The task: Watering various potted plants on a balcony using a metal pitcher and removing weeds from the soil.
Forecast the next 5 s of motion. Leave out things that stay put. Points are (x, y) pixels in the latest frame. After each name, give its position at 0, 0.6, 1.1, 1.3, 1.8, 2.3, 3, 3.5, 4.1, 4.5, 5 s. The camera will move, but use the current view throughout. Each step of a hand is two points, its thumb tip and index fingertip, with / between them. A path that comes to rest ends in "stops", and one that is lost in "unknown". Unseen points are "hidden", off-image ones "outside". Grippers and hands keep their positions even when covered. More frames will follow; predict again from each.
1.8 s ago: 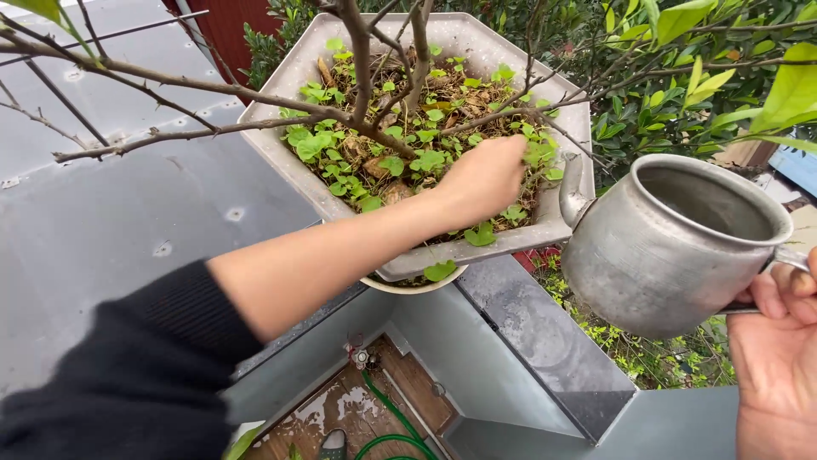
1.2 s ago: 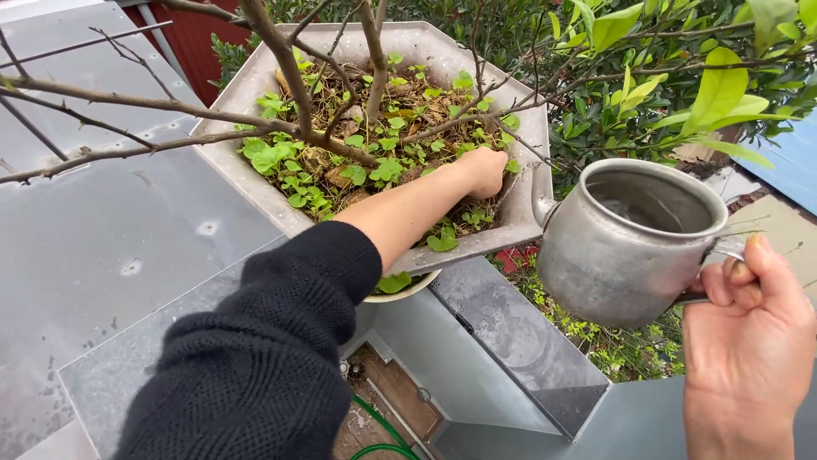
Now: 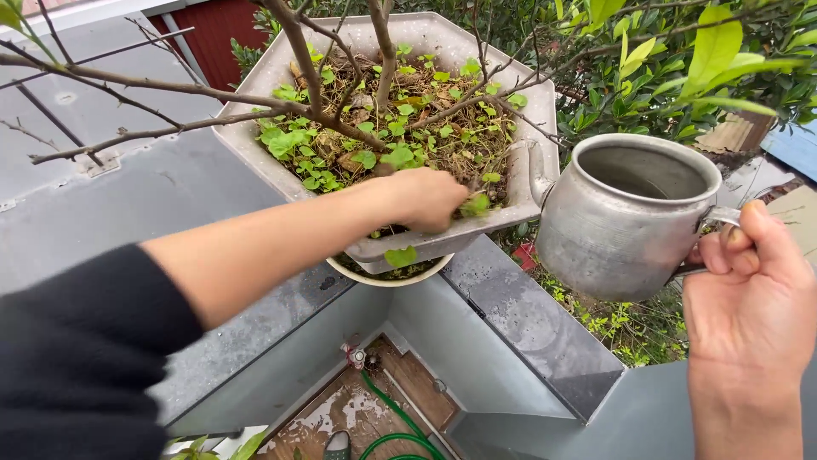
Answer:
metal pitcher: (623, 220) (623, 219) (622, 221) (624, 220) (617, 220) (597, 213) (520, 203) (508, 201) stops
bunch of green weeds: (475, 204) (465, 123) (445, 176) (402, 101) hidden hidden hidden hidden hidden hidden hidden
left hand: (439, 211)/(442, 212) (450, 165)/(455, 140) (414, 195)/(413, 203) (408, 133)/(397, 152) (467, 148)/(461, 150) (442, 180)/(453, 178) (307, 171)/(303, 149) (293, 122)/(307, 129) (301, 154)/(316, 154) (311, 115)/(311, 105) (317, 108)/(318, 108)
right hand: (746, 213)/(759, 248) (745, 212)/(755, 239) (745, 212)/(755, 240) (742, 211)/(757, 243) (747, 211)/(758, 244) (711, 185)/(727, 218) (632, 162)/(636, 178) (619, 167)/(625, 202) stops

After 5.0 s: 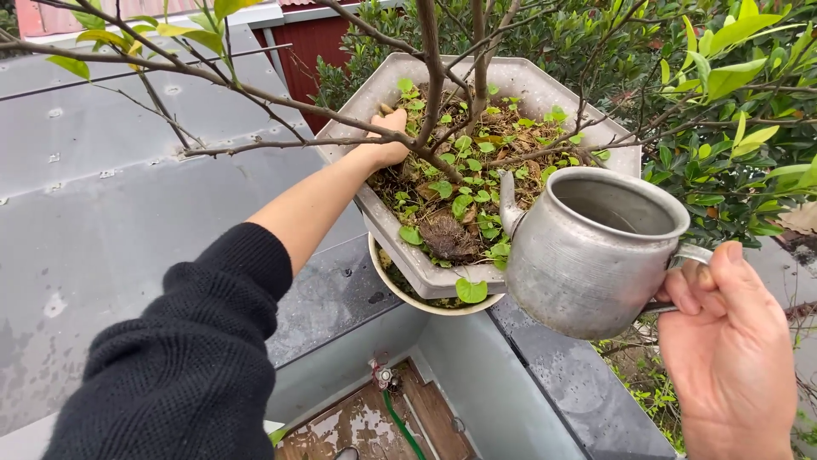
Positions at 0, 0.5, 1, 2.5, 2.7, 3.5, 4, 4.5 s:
metal pitcher: (594, 253) (596, 255) (595, 254) (595, 265) (601, 264) (648, 263) (642, 234) (660, 228)
left hand: (402, 134)/(402, 134) (383, 167)/(378, 173) (422, 162)/(422, 157) (324, 98)/(340, 100) (348, 133)/(356, 145) (554, 115)/(539, 106) (497, 164)/(504, 144) (520, 166)/(531, 156)
right hand: (725, 247)/(720, 280) (721, 251)/(719, 275) (717, 252)/(721, 277) (723, 257)/(725, 285) (733, 257)/(734, 282) (806, 257)/(808, 279) outside/(812, 215) outside

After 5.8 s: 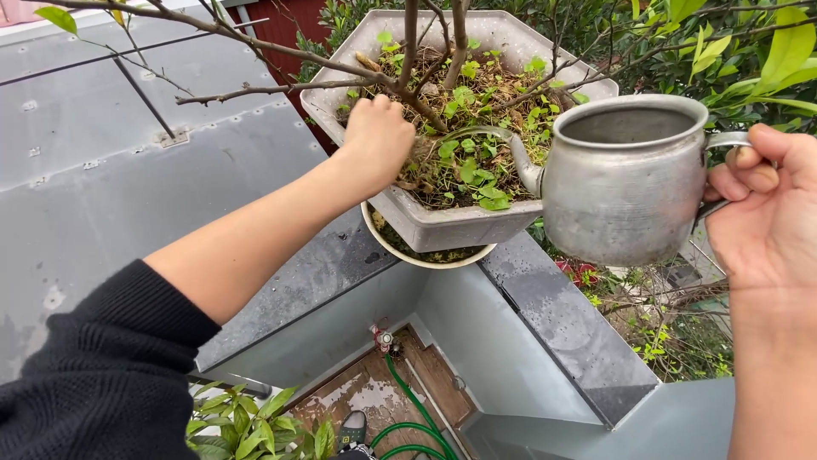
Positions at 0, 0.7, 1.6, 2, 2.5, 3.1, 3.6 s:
metal pitcher: (623, 181) (611, 175) (608, 171) (618, 176) (621, 180) (640, 177) (637, 175)
left hand: (389, 159)/(397, 143) (454, 188)/(445, 167) (497, 183)/(456, 164) (473, 148)/(470, 165) (489, 201)/(505, 170) (472, 161)/(477, 176) (446, 208)/(419, 179)
right hand: (756, 135)/(766, 159) (729, 152)/(745, 165) (728, 153)/(749, 173) (744, 144)/(753, 176) (747, 144)/(765, 178) (766, 140)/(773, 167) (760, 141)/(771, 162)

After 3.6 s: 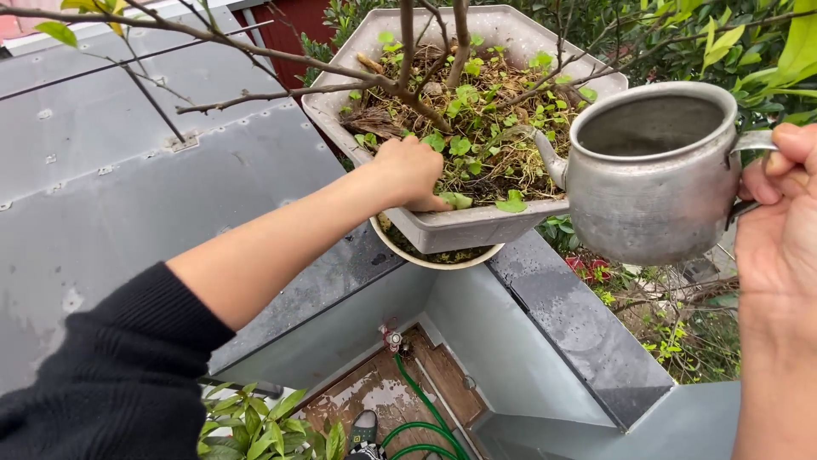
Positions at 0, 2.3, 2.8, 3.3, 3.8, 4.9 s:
metal pitcher: (651, 174) hidden hidden (596, 149) (527, 170) (534, 166)
left hand: (452, 211)/(425, 181) (462, 173)/(487, 170) (432, 176)/(463, 157) (376, 239)/(360, 220) (427, 258)/(386, 223) (365, 211)/(365, 221)

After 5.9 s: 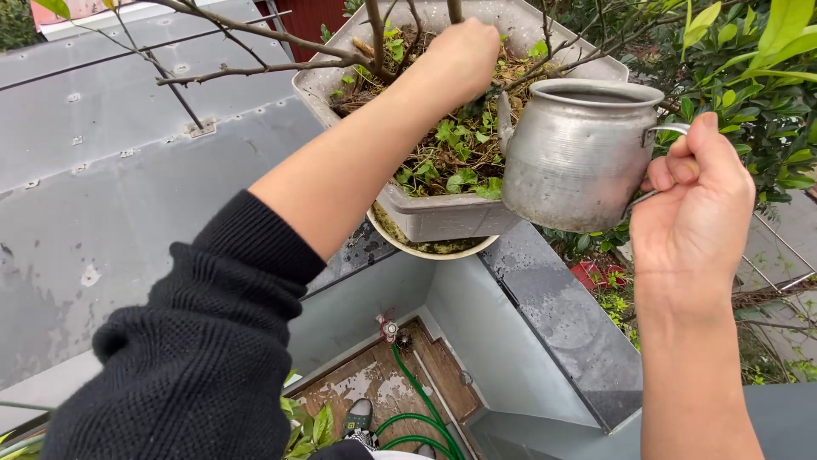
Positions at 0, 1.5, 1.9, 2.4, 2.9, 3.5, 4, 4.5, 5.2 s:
metal pitcher: (577, 155) (565, 150) (583, 153) (571, 155) (557, 157) (545, 156) (544, 156) (567, 167) (621, 122)
dark wet clump of leaves: (483, 98) (465, 104) stops
left hand: (466, 63)/(479, 64) (335, 212)/(339, 206) (372, 218)/(362, 191) (371, 206)/(362, 181) (423, 246)/(388, 229) (410, 246)/(401, 247) (334, 189)/(342, 188) (458, 63)/(482, 37) (461, 88)/(474, 85)
right hand: (700, 118)/(696, 144) (669, 139)/(677, 162) (661, 194)/(671, 200) unknown

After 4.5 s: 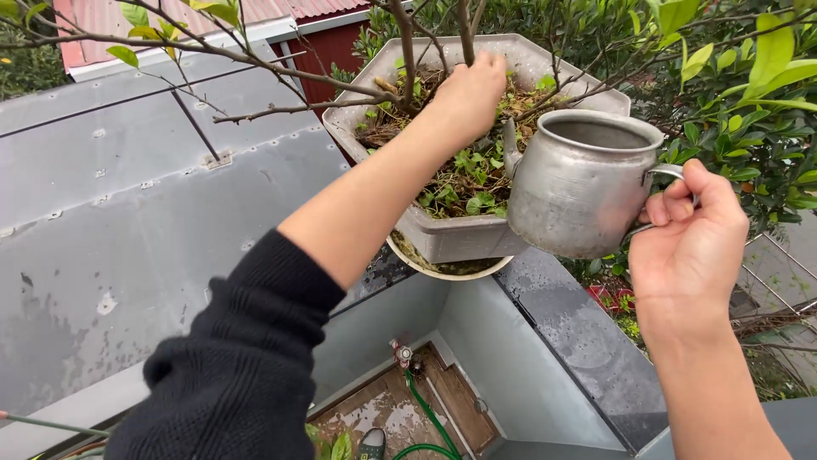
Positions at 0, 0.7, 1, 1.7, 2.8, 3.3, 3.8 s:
metal pitcher: (582, 184) (631, 142) (636, 122) (613, 155) (564, 56) (560, 19) outside
left hand: (475, 96)/(496, 73) (477, 117)/(488, 114) (490, 101)/(497, 98) (491, 112)/(504, 109) (438, 161)/(437, 173) (378, 132)/(368, 116) (389, 135)/(373, 127)
right hand: (687, 170)/(698, 190) (775, 41)/(751, 84) outside/(782, 35) (758, 8)/(736, 60) outside unknown

